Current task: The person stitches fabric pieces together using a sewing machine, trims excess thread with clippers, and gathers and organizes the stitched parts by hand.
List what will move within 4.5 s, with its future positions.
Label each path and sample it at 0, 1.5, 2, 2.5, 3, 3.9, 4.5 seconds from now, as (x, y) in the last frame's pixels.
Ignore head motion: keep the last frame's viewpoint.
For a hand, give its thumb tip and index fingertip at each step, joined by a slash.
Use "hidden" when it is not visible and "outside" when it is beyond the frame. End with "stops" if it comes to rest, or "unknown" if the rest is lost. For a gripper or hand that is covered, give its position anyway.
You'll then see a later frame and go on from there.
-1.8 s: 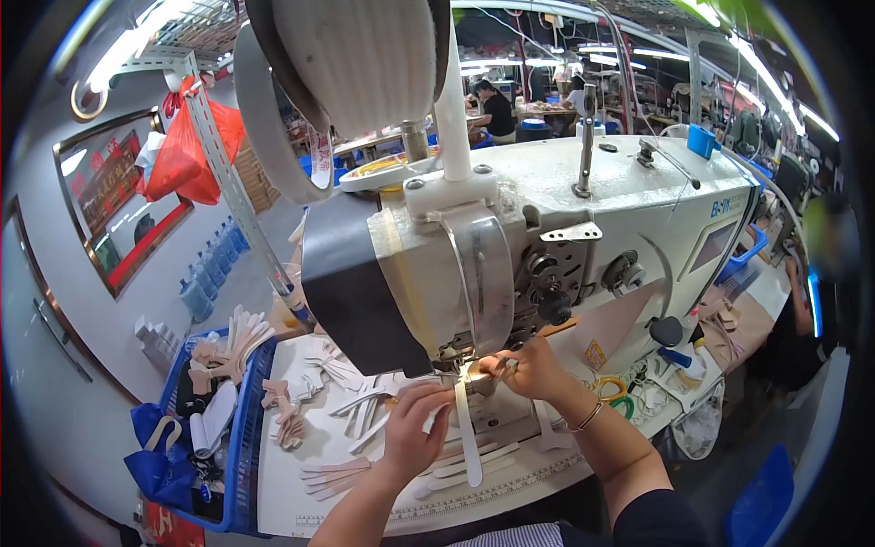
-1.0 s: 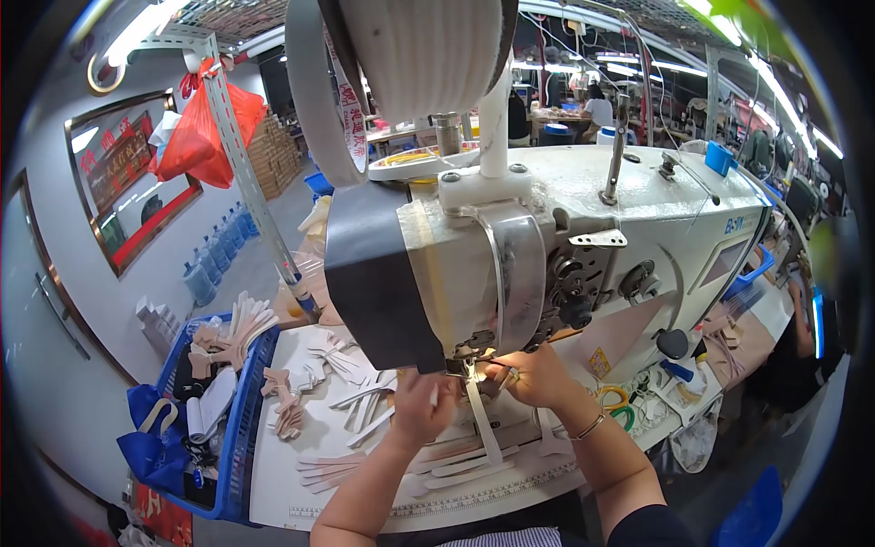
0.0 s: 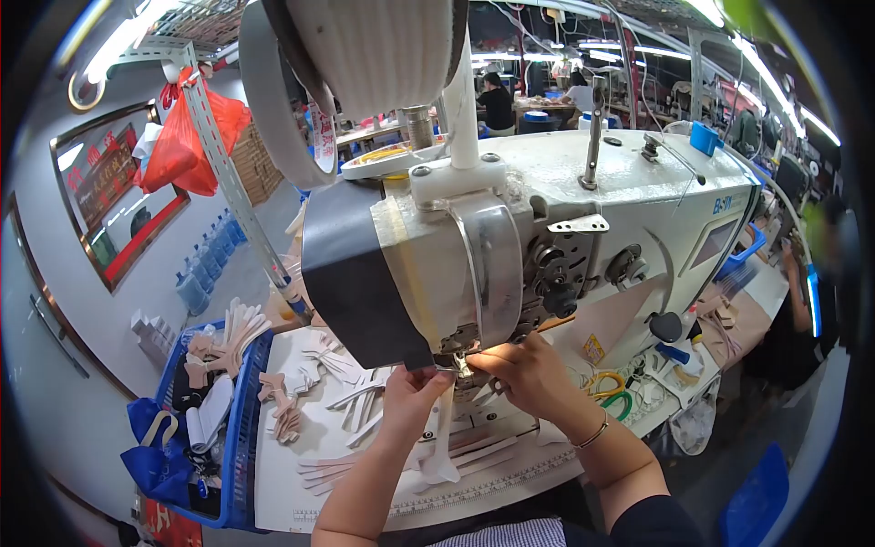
metal thread clippers: (488, 391) (494, 399) (529, 371) (493, 441) (495, 455) (489, 468) (575, 424)
white and beige T-shaped fabric piece with strap: (447, 403) (454, 379) (467, 366) (484, 404) (489, 422) (448, 465) (382, 368)
left hand: (447, 374)/(438, 368) (434, 377)/(441, 375) (443, 380)/(447, 374) (446, 449)/(455, 450) (446, 465)/(455, 467) (440, 481)/(446, 468) (350, 359)/(349, 352)
right hand: (500, 375)/(476, 359) (494, 384)/(474, 365) (511, 390)/(513, 359) (488, 449)/(491, 434) (480, 467)/(487, 454) (473, 477)/(481, 460) (564, 428)/(567, 424)

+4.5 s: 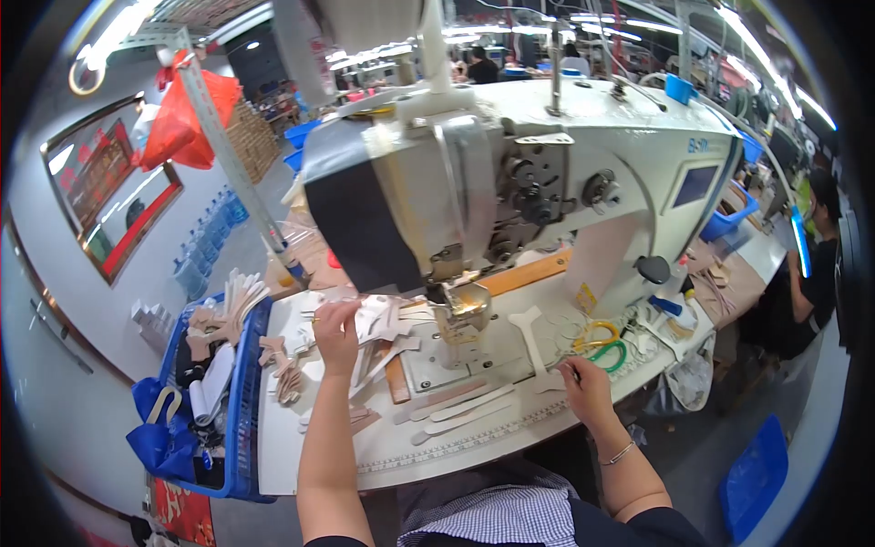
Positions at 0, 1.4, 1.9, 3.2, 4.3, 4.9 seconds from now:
metal thread clippers: (570, 369) (526, 381) (521, 388) (497, 303) hidden hidden
white and beige T-shaped fabric piece: (532, 343) (518, 359) (512, 355) (463, 305) (453, 308) (465, 343)
narrow white fabric strap: (469, 417) (482, 411) (478, 402) hidden hidden hidden
left hand: (347, 309)/(346, 303) (477, 425)/(492, 411) (486, 417)/(485, 412) (437, 312)/(444, 314) (438, 308)/(441, 304) (439, 342)/(442, 332)
right hand: (560, 373)/(562, 370) (513, 398)/(508, 409) (501, 412)/(495, 405) (472, 299)/(478, 286) (476, 317)/(465, 297) (492, 304)/(476, 289)

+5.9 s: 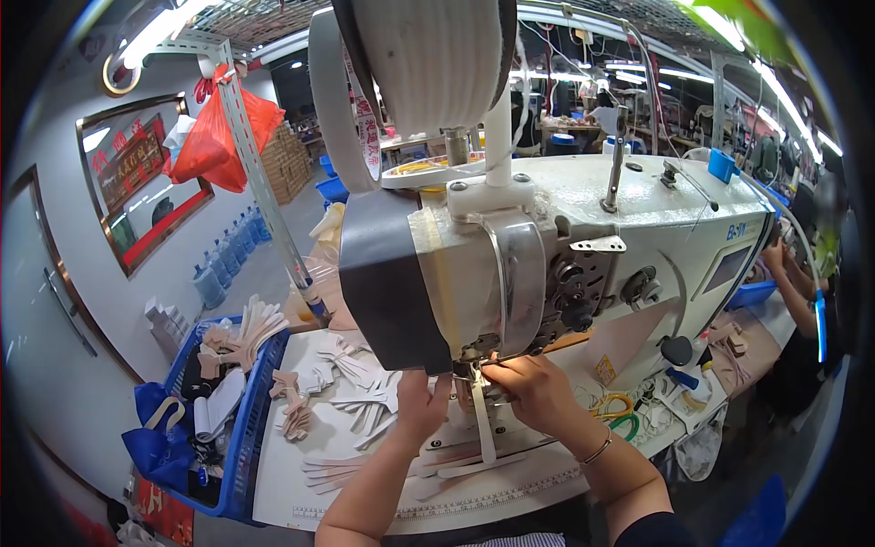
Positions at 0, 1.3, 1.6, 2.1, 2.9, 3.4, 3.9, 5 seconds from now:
metal thread clippers: hidden hidden (504, 409) hidden hidden hidden (535, 399) (514, 501)
white and beige T-shaped fabric piece: (480, 410) (451, 399) (478, 395) (477, 381) (479, 380) (476, 379) (487, 391) (456, 462)
left hand: (447, 373)/(445, 357) (466, 349)/(466, 326) (458, 391)/(456, 381) (467, 391)/(462, 386) (456, 392)/(465, 388) (454, 388)/(459, 380) (463, 397)/(468, 381) (451, 522)/(451, 510)
right hand: (507, 387)/(490, 367) (505, 398)/(494, 379) (518, 409)/(501, 386) (511, 406)/(497, 383) (508, 399)/(494, 389) (507, 394)/(491, 383) (533, 410)/(533, 380) (510, 514)/(510, 504)

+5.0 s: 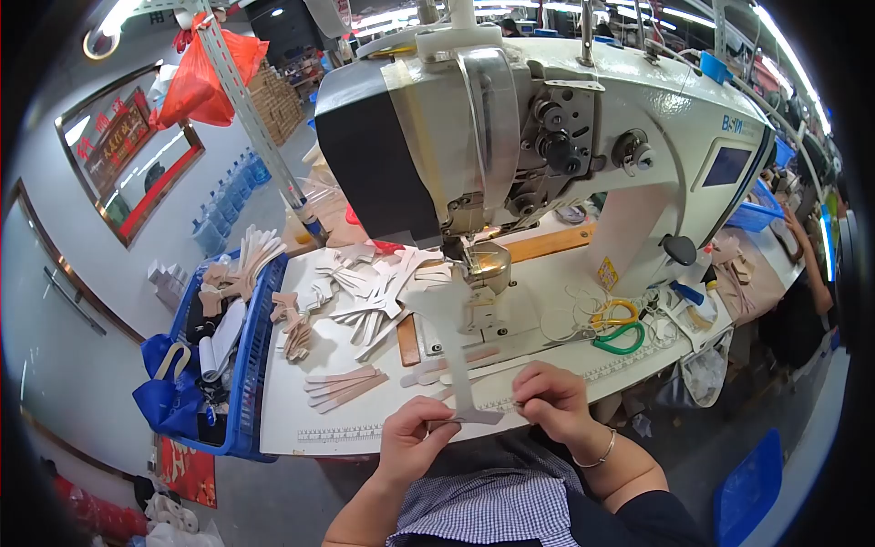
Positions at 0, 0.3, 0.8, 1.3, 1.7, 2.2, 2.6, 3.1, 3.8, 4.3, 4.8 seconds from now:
metal thread clippers: (518, 405) (486, 413) (513, 406) (503, 407) (544, 364) (548, 357) (558, 357) stops
white and beige T-shaped fabric piece: (455, 358) (454, 371) (503, 452) (512, 448) (407, 344) (425, 279) hidden hidden hidden hidden hidden
bundle of stitched white and beige fabric pieces: (379, 297) (379, 297) (379, 297) (379, 297) (379, 297) (379, 297) (393, 274) (398, 274) (305, 243) (270, 288) (272, 270)
left hand: (452, 427)/(452, 413) (453, 429)/(449, 414) (448, 425)/(456, 422) (453, 422)/(458, 427) (362, 333)/(357, 331) (426, 271)/(403, 272) (404, 244)/(393, 240) (410, 286)/(411, 275) (318, 239)/(315, 226) (311, 285)/(312, 266) (280, 259)/(295, 247)
right hand: (514, 414)/(513, 401) (486, 427)/(487, 408) (506, 418)/(504, 395) (484, 423)/(482, 409) (536, 371)/(540, 359) (547, 370)/(551, 356) (548, 369)/(553, 362) (546, 372)/(551, 365) (339, 298)/(355, 256) (302, 278)/(301, 266) (320, 244)/(326, 250)

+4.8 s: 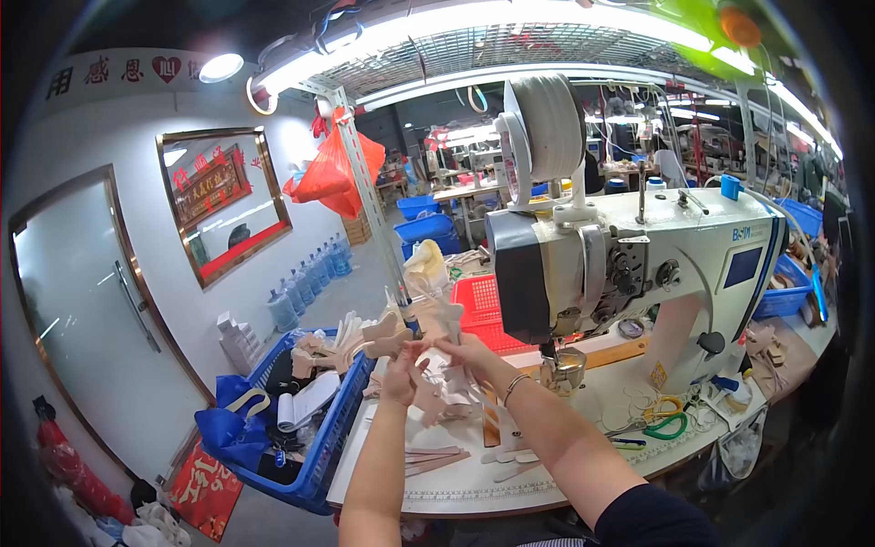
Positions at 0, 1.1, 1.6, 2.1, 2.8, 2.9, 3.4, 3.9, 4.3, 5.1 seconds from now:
metal thread clippers: (619, 443) (619, 443) (619, 443) (619, 443) (619, 443) (619, 443) (619, 443) (623, 445) (566, 483) (569, 489)
bundle of stitched white and beige fabric pieces: (431, 342) (470, 351) (421, 391) (434, 431) (450, 481) (458, 482) (493, 483) (540, 480) (538, 489) (543, 489)
left hand: (402, 341)/(413, 335) (445, 378)/(441, 374) (447, 403)/(447, 378) (489, 445)/(485, 431) (456, 478)/(444, 460) (462, 476)/(454, 456) (464, 475)/(498, 487) (517, 472)/(539, 505) (515, 487)/(540, 516) (519, 487)/(547, 513)
right hand: (439, 336)/(441, 342) (468, 372)/(467, 362) (414, 400)/(412, 386) (434, 456)/(431, 444) (451, 503)/(444, 472) (456, 504)/(449, 476) (577, 449)/(579, 427) (623, 453)/(620, 440) (569, 485)/(574, 469) (567, 487)/(572, 475)

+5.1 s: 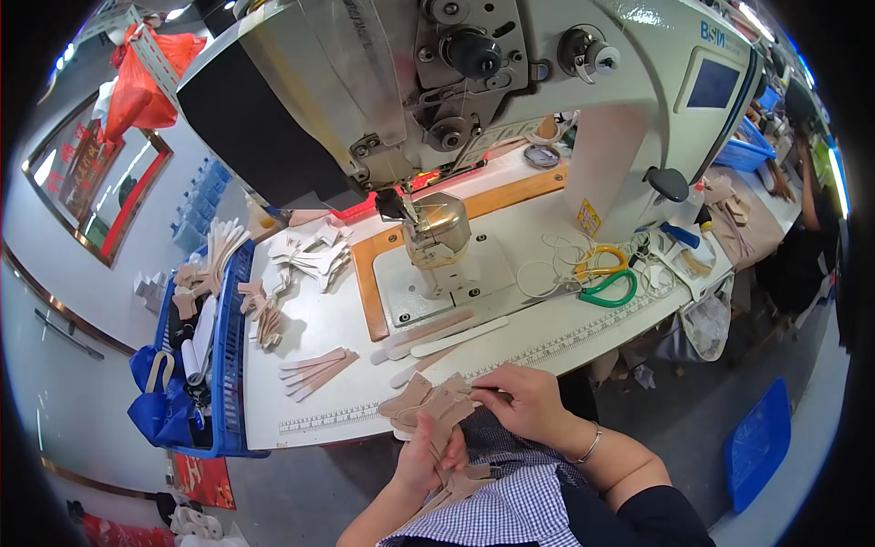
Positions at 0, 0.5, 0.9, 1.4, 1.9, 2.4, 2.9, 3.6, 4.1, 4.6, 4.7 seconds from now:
metal thread clippers: (487, 392) (473, 395) (478, 389) (473, 396) (474, 398) (468, 401) (466, 396) (525, 320) (574, 316) stops
bundle of stitched white and beige fabric pieces: (435, 421) (428, 422) (434, 422) (433, 421) (427, 421) (429, 422) (432, 423) (425, 431) (412, 419) (460, 412) (464, 416)
left hand: (411, 409)/(461, 434) (410, 407)/(451, 447) (413, 409)/(452, 451) (412, 410)/(452, 450) (401, 407)/(444, 447) (410, 410)/(451, 451) (424, 416)/(458, 424) (452, 428)/(456, 426) (448, 419)/(450, 413) (476, 411)/(442, 345) (483, 420)/(463, 354)
right hand: (479, 398)/(482, 382) (479, 405)/(483, 388) (476, 403)/(476, 380) (480, 408)/(478, 386) (486, 407)/(485, 387) (482, 408)/(478, 393) (466, 408)/(463, 386) (523, 338)/(525, 316) (456, 440)/(458, 359) (472, 458)/(449, 436) (472, 463)/(450, 440)

